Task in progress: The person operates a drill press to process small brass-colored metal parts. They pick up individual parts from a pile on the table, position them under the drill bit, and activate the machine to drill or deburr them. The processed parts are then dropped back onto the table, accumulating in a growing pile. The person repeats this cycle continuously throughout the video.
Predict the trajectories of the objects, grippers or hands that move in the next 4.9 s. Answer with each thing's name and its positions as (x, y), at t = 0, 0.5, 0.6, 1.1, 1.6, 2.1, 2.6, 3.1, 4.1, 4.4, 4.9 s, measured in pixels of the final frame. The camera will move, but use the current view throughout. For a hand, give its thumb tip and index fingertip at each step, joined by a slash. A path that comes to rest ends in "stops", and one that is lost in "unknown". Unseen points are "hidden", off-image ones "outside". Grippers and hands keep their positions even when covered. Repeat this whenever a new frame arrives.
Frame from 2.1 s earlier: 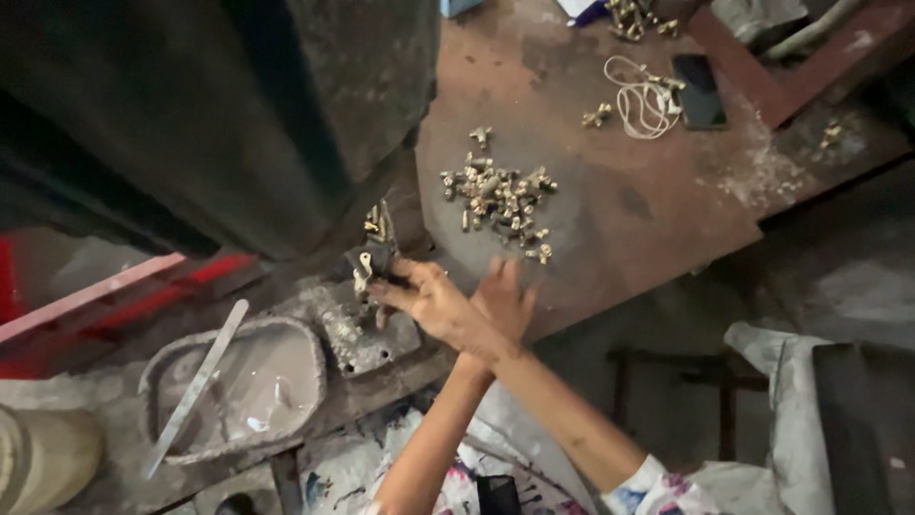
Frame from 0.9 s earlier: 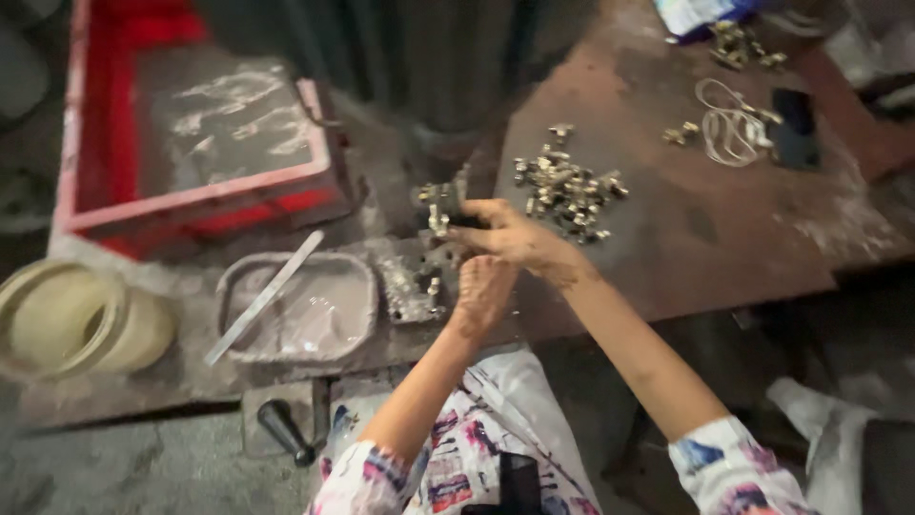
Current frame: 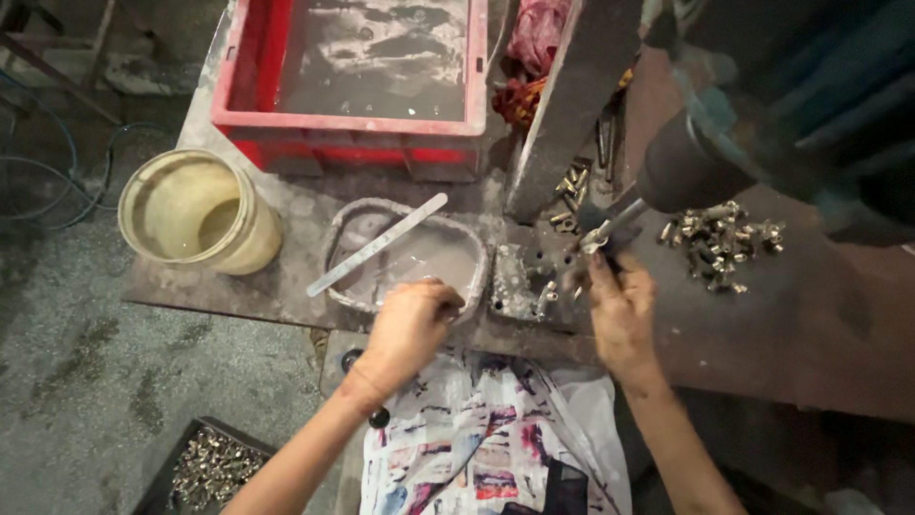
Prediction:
black holder block: (598, 233) (597, 238) (598, 230) (604, 236) (597, 241) (592, 239) (560, 351) (566, 295) (604, 245) (623, 235) (594, 234)
brass valve body: (593, 242) (595, 245) (597, 240) (605, 245) (603, 252) (599, 246) (500, 132) outside hidden hidden hidden
brass valve body: (548, 295) (548, 295) (548, 295) (548, 295) (548, 295) (548, 295) (548, 295) (552, 298) (584, 251) (595, 236) (572, 235)
brass valve body: hidden hidden hidden hidden hidden hidden hidden hidden hidden (593, 370) (551, 299)
small brass pin: hidden (531, 330) (534, 324) (551, 324) hidden hidden hidden hidden hidden hidden hidden
left hand: (442, 315)/(454, 304) (517, 348)/(516, 333) (523, 345)/(523, 329) (540, 298)/(543, 279) (516, 323)/(508, 297) (561, 295)/(560, 256) (553, 349)/(557, 322) (541, 307)/(543, 273) (675, 301)/(695, 283) (612, 369)/(618, 354) (557, 340)/(589, 309)
right hand: (596, 258)/(583, 249) (592, 256)/(580, 252) (592, 256)/(578, 249) (596, 261)/(583, 251) (593, 265)/(580, 258) (592, 274)/(584, 259) (574, 365)/(571, 345) (567, 309)/(575, 285) (585, 255)/(591, 243) (616, 255)/(596, 240) (596, 265)/(584, 250)

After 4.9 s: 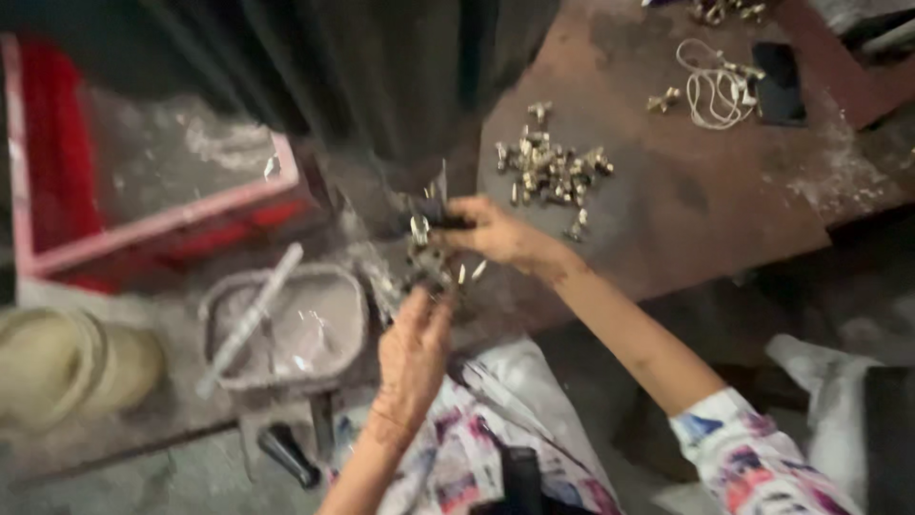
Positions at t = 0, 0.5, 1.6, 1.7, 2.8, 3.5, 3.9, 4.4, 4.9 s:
black holder block: (430, 220) (433, 227) (421, 216) (430, 211) (434, 223) (455, 227) (438, 288) (435, 278) (456, 216)
brass valve body: (419, 229) (421, 234) (415, 224) (424, 220) (428, 232) (437, 214) hidden hidden hidden
brass valve body: (433, 290) (430, 292) (430, 292) (430, 292) (430, 292) hidden hidden (426, 284) (457, 209)
small brass pin: hidden hidden (372, 319) (393, 311) hidden hidden hidden hidden hidden
left hand: (443, 325)/(457, 286) (515, 303)/(511, 280) (361, 332)/(359, 320) (385, 332)/(380, 321) (383, 318)/(373, 293) (381, 269)/(356, 241) (409, 310)/(413, 289) (382, 302)/(373, 272) (402, 253)/(389, 216)
right hand: (442, 246)/(431, 237) (434, 249)/(424, 244) (424, 232)/(419, 236) (428, 236)/(427, 242) (433, 243)/(427, 243) (452, 247)/(447, 233) (458, 317)/(447, 299) (442, 293)/(445, 271) (449, 244)/(448, 240)

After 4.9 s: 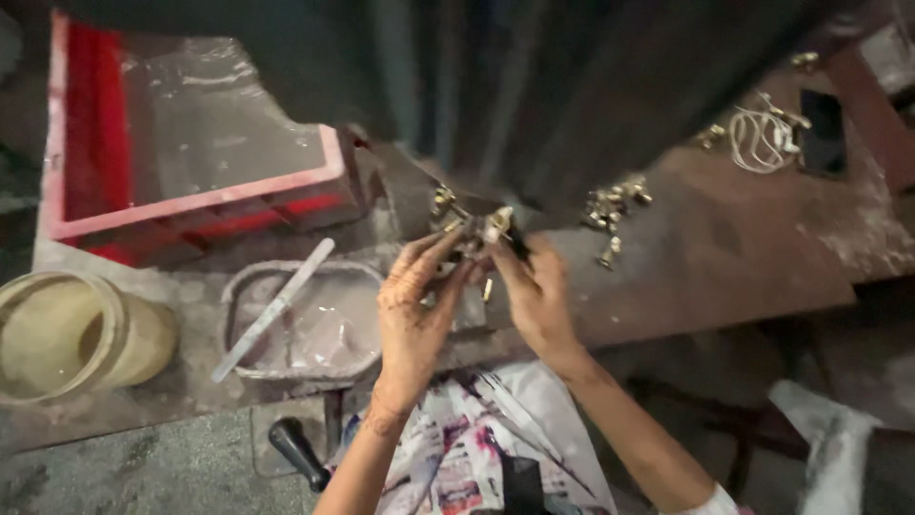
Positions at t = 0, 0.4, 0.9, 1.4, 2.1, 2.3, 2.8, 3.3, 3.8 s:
black holder block: (506, 236) (498, 243) (501, 232) (486, 237) (481, 233) (470, 241) (486, 243) (490, 233) (478, 236)
brass valve body: (497, 225) (488, 243) (476, 235) (470, 254) (469, 240) (459, 243) (477, 246) stops
small brass pin: (488, 289) (488, 289) (488, 289) (488, 289) hidden hidden hidden (379, 351) (447, 337)
left hand: (464, 278)/(457, 239) (476, 273)/(467, 240) (631, 259)/(629, 242) (490, 340)/(500, 321) (544, 335)/(553, 308) (532, 372)/(535, 351) (345, 377)/(356, 358) (360, 361)/(367, 348) (445, 357)/(440, 342)
right hand: (497, 265)/(494, 260) (492, 266)/(483, 254) (488, 254)/(477, 244) (490, 262)/(473, 255) (479, 257)/(467, 245) (471, 262)/(464, 251) (489, 262)/(485, 272) (482, 258)/(472, 230) (475, 265)/(459, 250)

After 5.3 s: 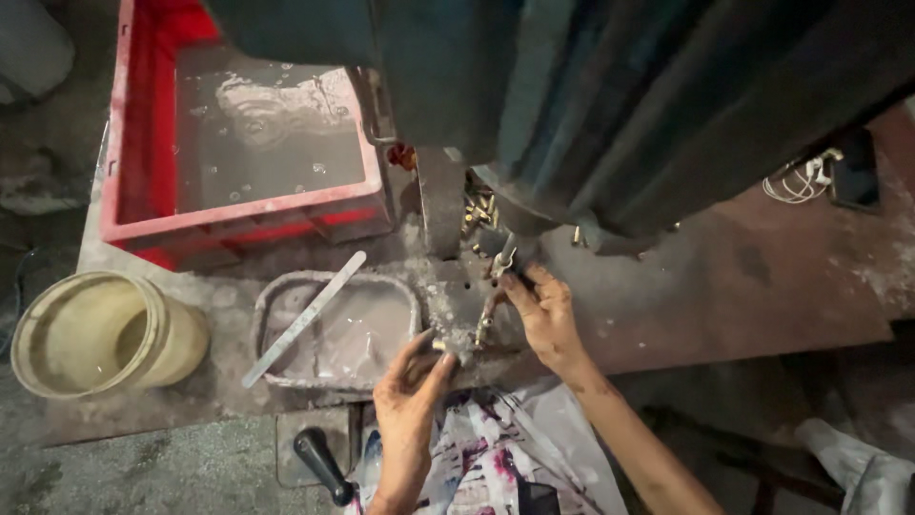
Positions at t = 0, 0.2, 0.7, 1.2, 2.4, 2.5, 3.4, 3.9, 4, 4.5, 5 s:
black holder block: (502, 252) (507, 255) (502, 309) (496, 310) (515, 270) (520, 257) (499, 258) (507, 248) (507, 246) (499, 243) (499, 248)
brass valve body: (502, 263) (502, 264) (489, 306) (252, 77) hidden hidden hidden hidden hidden hidden hidden
brass valve body: (483, 323) (483, 323) hidden hidden (500, 273) (508, 263) (489, 260) (501, 255) (499, 253) (487, 252) (488, 257)
brass valve body: hidden hidden hidden hidden (611, 297) (585, 344) (476, 321) stops
small brass pin: (588, 237) (588, 237) (588, 237) (588, 237) (588, 237) (588, 237) hidden hidden hidden (369, 346) (444, 339)
left hand: (448, 357)/(433, 324) (451, 319)/(431, 278) (473, 342)/(474, 318) (424, 335)/(419, 303) (597, 309)/(605, 294) (586, 342)/(589, 323) (552, 276)/(566, 245) (424, 384)/(432, 369) (382, 364)/(390, 346) (377, 355)/(379, 343) (447, 360)/(443, 344)
right hand: (504, 279)/(495, 271) (510, 285)/(502, 277) (513, 351)/(503, 327) (503, 337)/(505, 312) (509, 278)/(512, 263) (516, 276)/(504, 265) (488, 278)/(495, 255) (503, 276)/(491, 273) (503, 271)/(492, 266) (499, 271)/(487, 263) (494, 274)/(483, 267)

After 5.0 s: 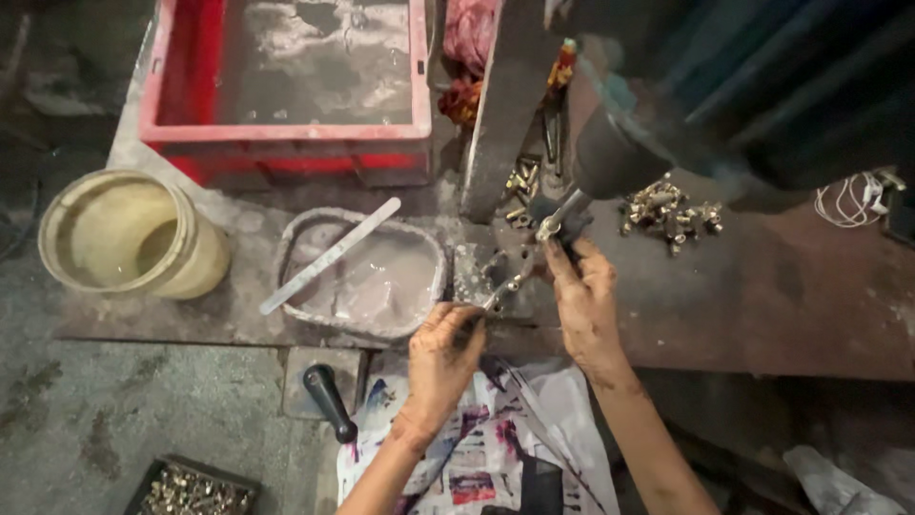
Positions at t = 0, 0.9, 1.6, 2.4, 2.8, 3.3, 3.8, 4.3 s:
black holder block: (558, 222) (555, 241) (553, 233) (531, 268) (523, 287) (556, 236) (560, 232) (564, 228)
brass valve body: (549, 227) (551, 243) (553, 236) (533, 268) (370, 98) hidden hidden hidden
brass valve body: (510, 285) (510, 285) (510, 285) (510, 285) (529, 265) (555, 236) (549, 233) (543, 230)
left hand: (482, 325)/(480, 309) (489, 303)/(485, 280) (469, 332)/(460, 303) (495, 297)/(502, 267) (401, 272)/(401, 246) (548, 257)/(554, 222) (641, 267)/(649, 239) (597, 336)/(600, 322)
right hand: (547, 247)/(536, 238) (548, 258)/(538, 248) (550, 251)/(539, 245) (534, 309)/(534, 292) (534, 311)/(529, 292) (547, 261)/(540, 254) (546, 265)/(544, 251) (552, 250)/(544, 235)

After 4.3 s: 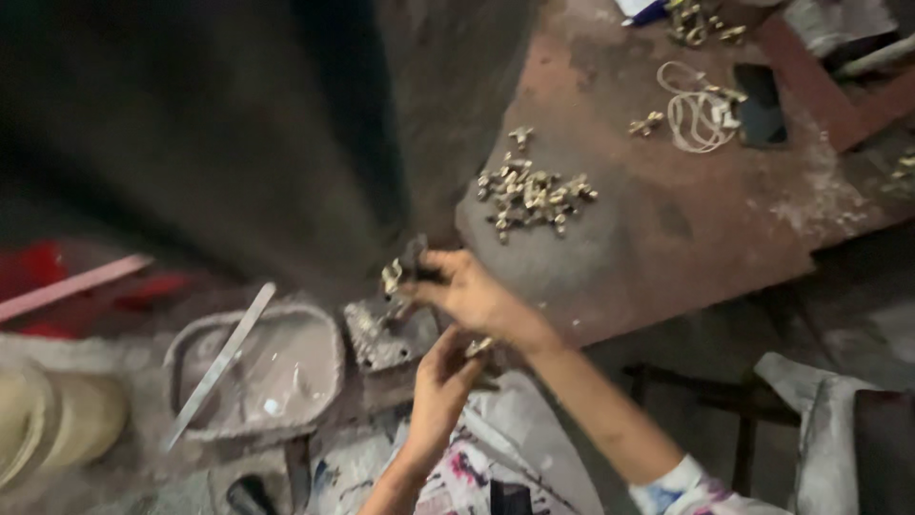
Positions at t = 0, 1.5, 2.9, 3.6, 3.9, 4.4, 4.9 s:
black holder block: (410, 266) (405, 270) (381, 266) (388, 274) stops
brass valve body: (479, 346) hidden (392, 341) stops
small brass pin: hidden hidden (313, 401) (375, 378) hidden hidden hidden
left hand: (481, 355)/(484, 339) (444, 387)/(456, 360) (296, 416)/(305, 398) (377, 399)/(367, 386) (384, 377)/(369, 364) (367, 355)/(356, 334) (345, 374)/(325, 345)
right hand: (402, 294)/(398, 278) (395, 295)/(396, 286) (384, 295)/(376, 285) (390, 295)/(380, 285) (388, 293)/(381, 287) (386, 299)/(378, 292) (395, 297)/(383, 286)

